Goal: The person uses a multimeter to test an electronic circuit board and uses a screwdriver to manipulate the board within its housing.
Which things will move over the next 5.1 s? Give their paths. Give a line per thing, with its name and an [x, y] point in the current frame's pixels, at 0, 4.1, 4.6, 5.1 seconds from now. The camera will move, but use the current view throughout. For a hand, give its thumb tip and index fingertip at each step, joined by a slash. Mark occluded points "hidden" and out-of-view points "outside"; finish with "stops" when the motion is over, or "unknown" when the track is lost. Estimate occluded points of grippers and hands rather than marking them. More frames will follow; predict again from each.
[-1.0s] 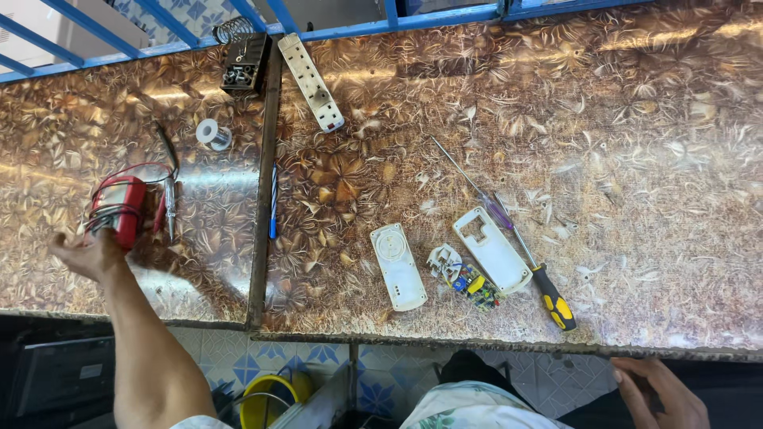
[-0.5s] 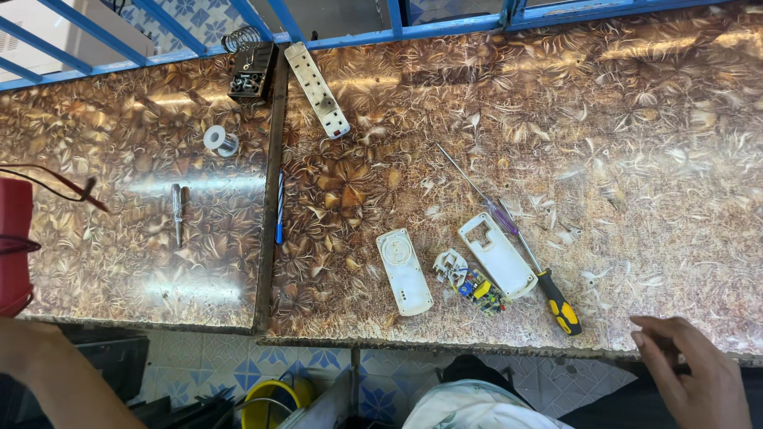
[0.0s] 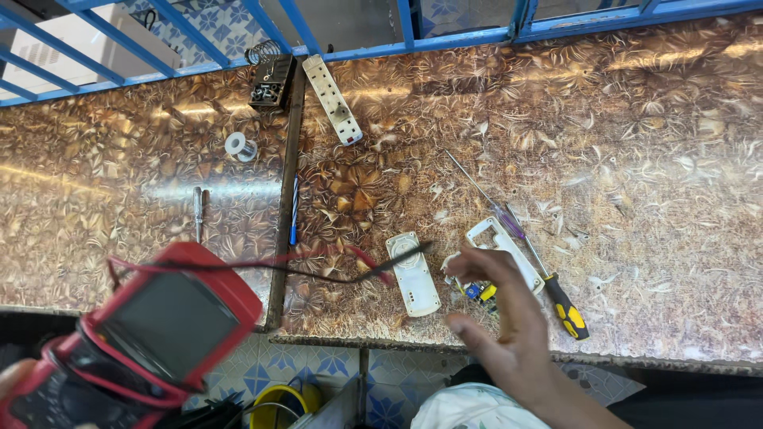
red digital multimeter: [137, 352] [365, 282] stops
left hand: [35, 383]/[61, 373] [353, 290]/[331, 253] [350, 289]/[333, 258] [344, 286]/[329, 260]

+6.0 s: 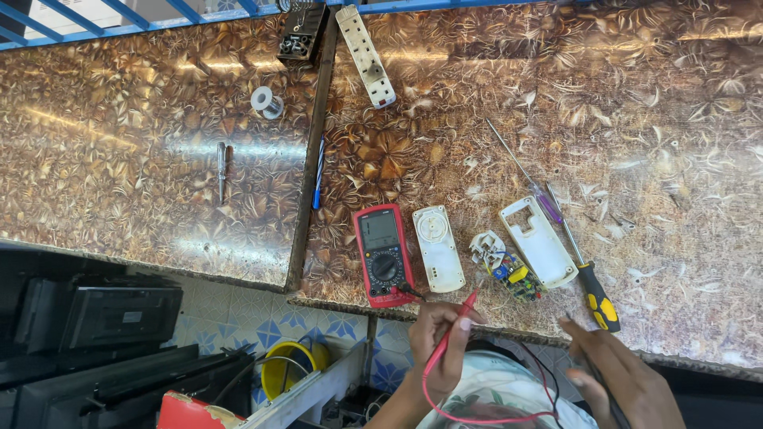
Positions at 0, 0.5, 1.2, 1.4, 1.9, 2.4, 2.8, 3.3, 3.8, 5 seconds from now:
red test probe: [451, 334] [484, 369] [464, 366] [452, 360] [443, 355] [450, 305] [465, 307] [478, 305] [348, 289] [393, 261]
black test probe: [600, 381] [572, 387] [556, 381] [543, 372] [531, 362] [511, 294] [551, 292] [600, 281] [491, 304] [488, 271]
circuit board with white socket block: [503, 266] [503, 266] [503, 266] [503, 266] [503, 266] [486, 260] [506, 267] [537, 265] [445, 304] [447, 245]
left hand: [467, 321]/[462, 323] [496, 367]/[502, 349] [475, 363]/[480, 349] [457, 361]/[464, 346] [450, 347]/[455, 334] [458, 295]/[456, 266] [475, 304]/[469, 270] [485, 300]/[478, 270] [353, 282]/[338, 259] [417, 243]/[420, 229]
right hand: [568, 378]/[558, 326] [540, 365]/[531, 347] [524, 358]/[515, 348] [511, 354]/[503, 342] [500, 340]/[495, 327] [485, 269]/[495, 253] [512, 264]/[529, 253] [549, 261]/[566, 245] [451, 300]/[459, 288] [456, 247]/[468, 241]

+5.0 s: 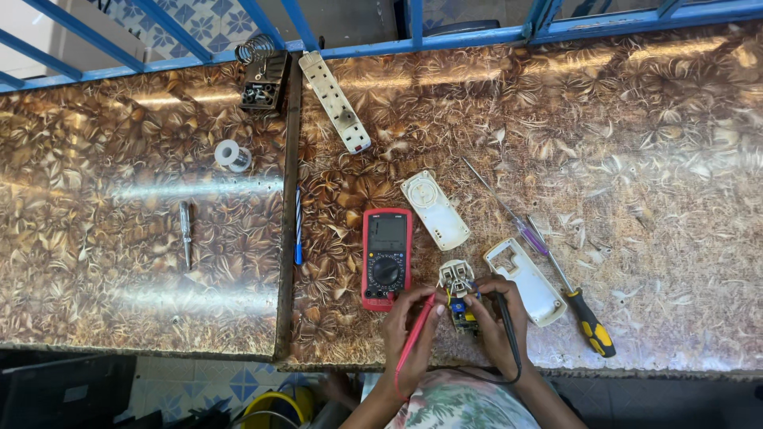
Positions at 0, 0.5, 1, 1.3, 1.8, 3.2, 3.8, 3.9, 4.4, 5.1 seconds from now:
red test probe: [416, 330] [422, 334] [425, 332] [422, 324] [417, 318] [378, 319] [400, 315] [403, 317] [428, 311] [422, 298]
black test probe: [507, 322] [510, 322] [510, 331] [510, 330] [506, 341] [551, 351] [528, 321] [543, 311] [570, 285] [560, 294]
circuit board with white socket block: [460, 298] [463, 298] [468, 295] [469, 293] [468, 306] [421, 324] [445, 322] [462, 313] [496, 315] [488, 306]
left hand: [439, 309]/[438, 292] [450, 315]/[445, 294] [455, 319]/[452, 299] [450, 314]/[449, 294] [444, 309]/[440, 293] [390, 320]/[390, 298] [411, 314]/[416, 298] [422, 313]/[426, 296] [456, 311]/[457, 295] [447, 297]/[452, 284]
right hand: [469, 299]/[480, 291] [474, 300]/[487, 294] [475, 304]/[490, 298] [476, 301]/[488, 292] [477, 314]/[484, 303] [540, 324]/[509, 274] [501, 280]/[463, 265] [513, 264]/[477, 253] [512, 244]/[474, 241] [517, 249]/[483, 245]

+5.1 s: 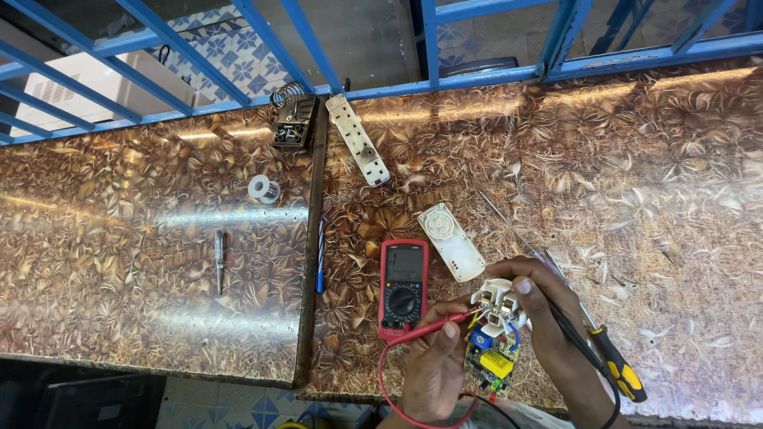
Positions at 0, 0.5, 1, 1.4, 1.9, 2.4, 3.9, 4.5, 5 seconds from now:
red test probe: [432, 327] [440, 315] [477, 294] [454, 301] [450, 308] [438, 304] [431, 309] stops
black test probe: [566, 327] [585, 338] [633, 345] [599, 341] [591, 353] [629, 368] [569, 325] stops
circuit board with white socket block: [495, 336] [501, 331] [540, 323] [515, 326] [510, 331] [476, 323] [482, 328] [482, 327] [475, 328]
left hand: [455, 326]/[462, 313] [459, 317]/[464, 304] [493, 298]/[499, 290] [472, 306]/[481, 297] [467, 309]/[477, 299] [444, 302]/[456, 289] [441, 314]/[453, 301] [438, 314]/[452, 310] [439, 307]/[452, 294]
right hand: [521, 280]/[491, 275] [547, 291]/[507, 272] [589, 299]/[561, 264] [559, 302]/[536, 272] [550, 312]/[527, 279] [606, 334]/[545, 304] [529, 327]/[527, 311] stops

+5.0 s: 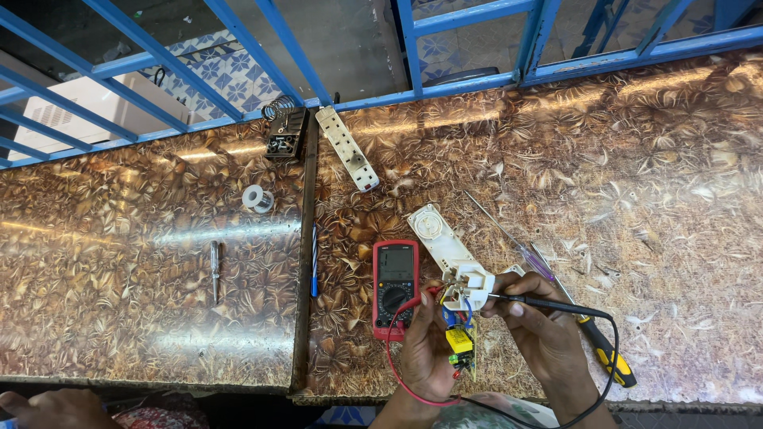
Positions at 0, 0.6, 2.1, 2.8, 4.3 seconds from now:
red test probe: [420, 299] [426, 299] [421, 299] [406, 316] [409, 325]
circuit board with white socket block: [463, 317] [464, 317] [460, 314] [477, 317] [487, 313]
left hand: [426, 298]/[439, 286] [432, 299]/[446, 288] [427, 296]/[440, 284] [438, 311]/[443, 300] [447, 318]/[453, 307]
right hand: [512, 310]/[511, 295] [523, 297]/[520, 284] [519, 311]/[516, 302] [511, 300]/[517, 291] [513, 294]/[506, 281]

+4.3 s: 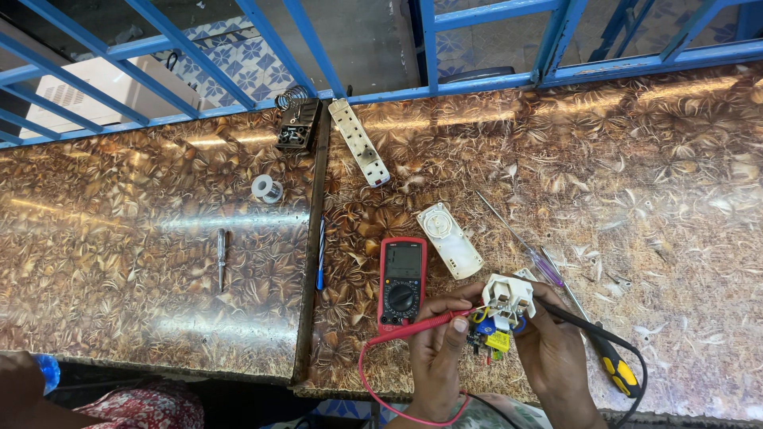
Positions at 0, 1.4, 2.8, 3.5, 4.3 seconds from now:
red test probe: [423, 325] [479, 379] [446, 331] [424, 302] [426, 303]
black test probe: [570, 318] [608, 324] [579, 327] [556, 372] [583, 332]
circuit board with white socket block: [501, 317] [552, 317] [504, 320] [487, 330] [487, 344]
left hand: [464, 320]/[469, 309] [527, 378]/[539, 372] [483, 321]/[489, 306] [450, 304]/[456, 296] [446, 308]/[452, 300]
right hand: [526, 299]/[520, 285] [535, 306]/[543, 279] [530, 293]/[523, 286] [528, 337]/[505, 310] [534, 319]/[543, 304]

